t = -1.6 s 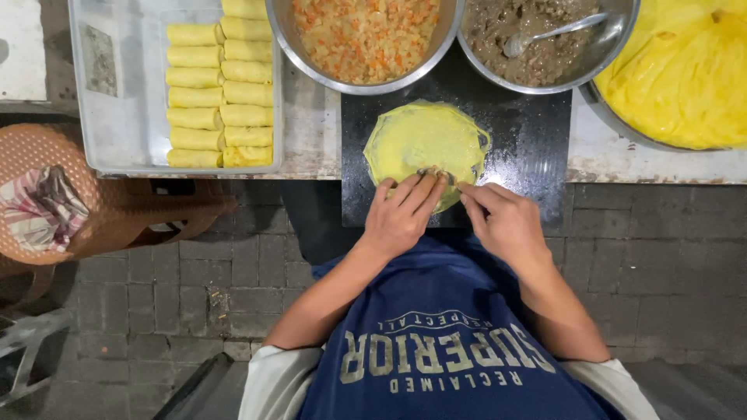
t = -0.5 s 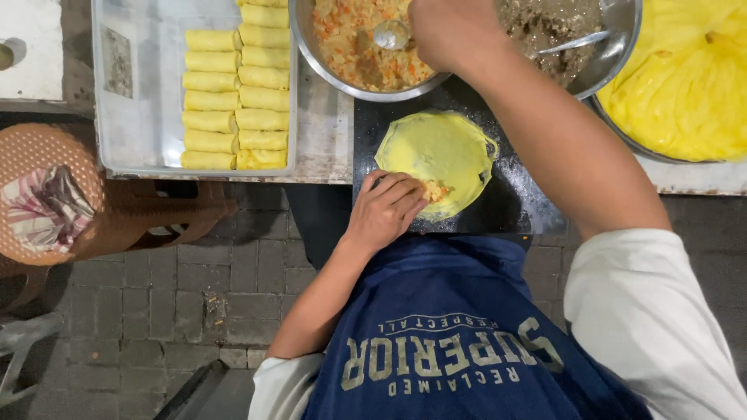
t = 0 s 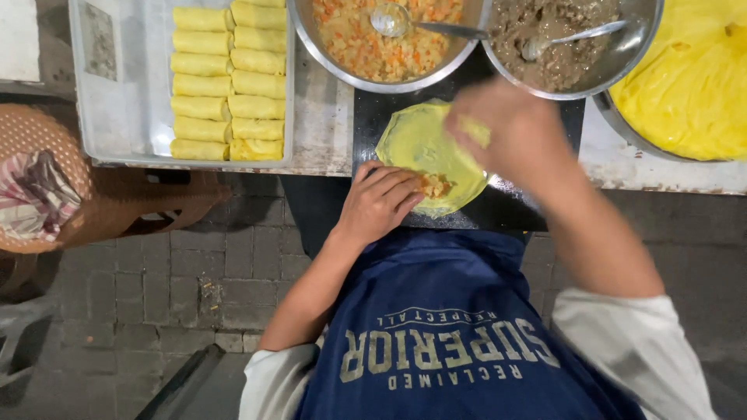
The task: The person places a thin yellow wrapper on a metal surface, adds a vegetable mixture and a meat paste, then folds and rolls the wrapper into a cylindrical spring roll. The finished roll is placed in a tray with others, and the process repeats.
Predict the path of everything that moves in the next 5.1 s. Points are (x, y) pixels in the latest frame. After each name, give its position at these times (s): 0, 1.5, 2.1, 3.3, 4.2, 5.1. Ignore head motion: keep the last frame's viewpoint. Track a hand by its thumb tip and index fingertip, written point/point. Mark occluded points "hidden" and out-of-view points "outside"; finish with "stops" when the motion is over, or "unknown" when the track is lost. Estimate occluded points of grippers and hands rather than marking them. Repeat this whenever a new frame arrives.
metal vegetable spoon: (423, 26) (423, 26) (423, 26) (423, 26) (401, 25) (421, 27)
left hand: (425, 192)/(418, 185) (435, 195)/(438, 179) (430, 192)/(431, 182) (414, 184)/(418, 181) (405, 186)/(416, 172) (418, 189)/(426, 181)
right hand: (452, 124)/(450, 124) (449, 191)/(447, 185) (462, 186)/(463, 184) (463, 189)/(465, 185) (394, 27)/outside (562, 40)/(566, 34)

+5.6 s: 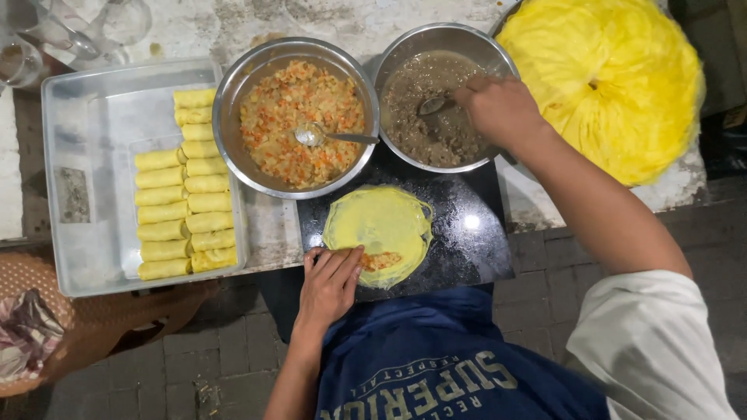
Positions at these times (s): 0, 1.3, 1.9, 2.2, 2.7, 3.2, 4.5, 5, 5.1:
metal meat paste spoon: (455, 102) (446, 140) (448, 141) (449, 143) (454, 140) (412, 226) (408, 243) stops
left hand: (359, 266)/(362, 248) (358, 264)/(361, 249) (359, 266)/(362, 250) (359, 266)/(362, 251) (359, 268)/(363, 252) (351, 266)/(354, 256) (378, 271)/(377, 256) (391, 273)/(384, 258) (390, 273)/(386, 256)
right hand: (474, 110)/(460, 102) (450, 141)/(445, 141) (452, 141)/(444, 139) (454, 143)/(446, 141) (460, 147)/(451, 143) (417, 231)/(408, 228) (411, 247)/(401, 246) stops

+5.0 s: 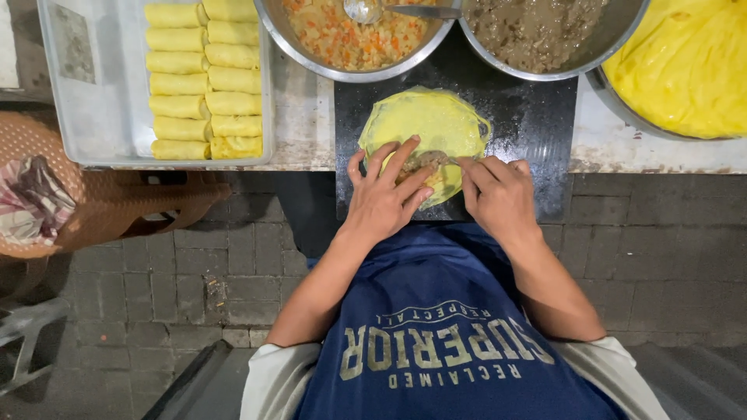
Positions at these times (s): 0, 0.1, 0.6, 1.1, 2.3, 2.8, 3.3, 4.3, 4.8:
metal meat paste spoon: (460, 161) (459, 162) (466, 161) (481, 158) (598, 93) (577, 15) (566, 38) stops
left hand: (435, 190)/(429, 173) (435, 190)/(432, 171) (433, 185)/(425, 167) (408, 171)/(412, 161) (415, 187)/(428, 176) (400, 177)/(415, 160) (411, 212)/(406, 204) (410, 197)/(404, 201) (412, 196)/(404, 200)
right hand: (467, 167)/(457, 161) (465, 167)/(455, 162) (474, 167)/(466, 165) (487, 167)/(485, 168) (613, 92)/(602, 99) (593, 5)/(596, 22) (594, 36)/(578, 36) (438, 187)/(440, 186) (440, 208)/(443, 198)

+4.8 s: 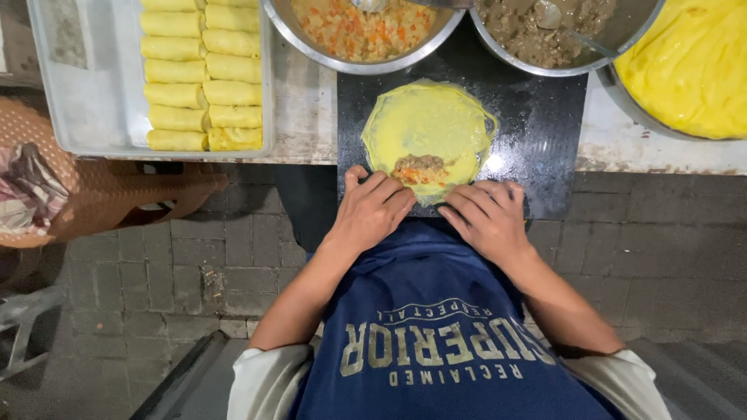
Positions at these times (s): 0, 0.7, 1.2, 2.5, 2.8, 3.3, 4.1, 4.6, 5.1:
yellow spring roll wrapper: (428, 141) (427, 134) (427, 131) (428, 124) (428, 124) (430, 126) (431, 121) (432, 119) (435, 113)
left hand: (415, 194)/(407, 198) (418, 186)/(413, 182) (418, 195)/(413, 166) (417, 165)/(416, 147) (415, 164)/(414, 147) (378, 157)/(376, 155) (413, 169)/(424, 163) (421, 150)/(434, 133) (410, 121)/(398, 96)
right hand: (443, 206)/(447, 197) (420, 207)/(439, 179) (428, 172)/(427, 157) (430, 165)/(429, 141) (444, 158)/(437, 147) (481, 166)/(483, 164) (436, 170)/(429, 166) (428, 159)/(431, 137) (444, 130)/(471, 87)

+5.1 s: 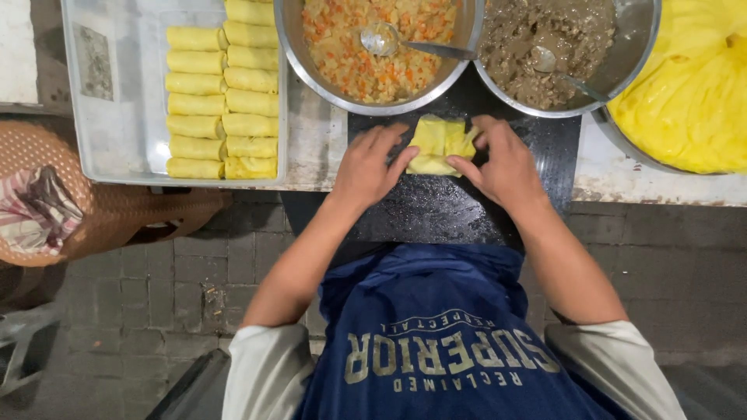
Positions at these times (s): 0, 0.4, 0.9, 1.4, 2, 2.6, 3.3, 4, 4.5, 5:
yellow spring roll wrapper: (441, 146) (440, 149) (437, 163) (440, 151) (438, 152) (441, 141) (442, 135) (439, 144) (435, 156) (431, 152)
left hand: (418, 153)/(407, 130) (419, 181)/(419, 155) (422, 184)/(427, 162) (421, 179)/(423, 162) (424, 183)/(428, 166) (429, 140)/(430, 129) (430, 143)/(433, 123) (425, 152)/(430, 138) (423, 156)/(418, 149) (430, 164)/(432, 141)
right hand: (450, 161)/(475, 123) (468, 167)/(458, 143) (424, 138)/(421, 129) (484, 161)/(489, 137) (443, 182)/(447, 165) (441, 174)/(443, 159) (456, 131)/(453, 122) (448, 162)/(444, 147) (454, 149)/(451, 146) (441, 172)/(436, 150)

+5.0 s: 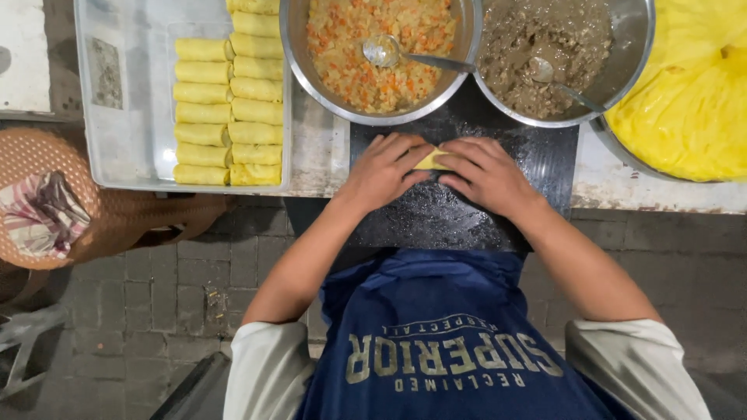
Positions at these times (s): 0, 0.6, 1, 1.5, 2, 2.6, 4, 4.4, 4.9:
yellow spring roll wrapper: (432, 161) (437, 180) (415, 226) (299, 190) (200, 17) (205, 28) hidden hidden hidden
yellow spring roll wrapper: hidden hidden hidden hidden hidden hidden (733, 44) outside outside
left hand: (430, 172)/(432, 150) (426, 183)/(423, 160) (413, 242)/(411, 209) (296, 210)/(310, 183) (190, 26)/outside (196, 19)/(208, 8) (422, 235)/(424, 205) (438, 217)/(428, 192) (436, 216)/(425, 195)
right hand: (441, 180)/(436, 159) (441, 179)/(428, 168) (425, 241)/(410, 210) (405, 219)/(397, 183) (456, 225)/(461, 200) (455, 221)/(459, 198) outside outside outside

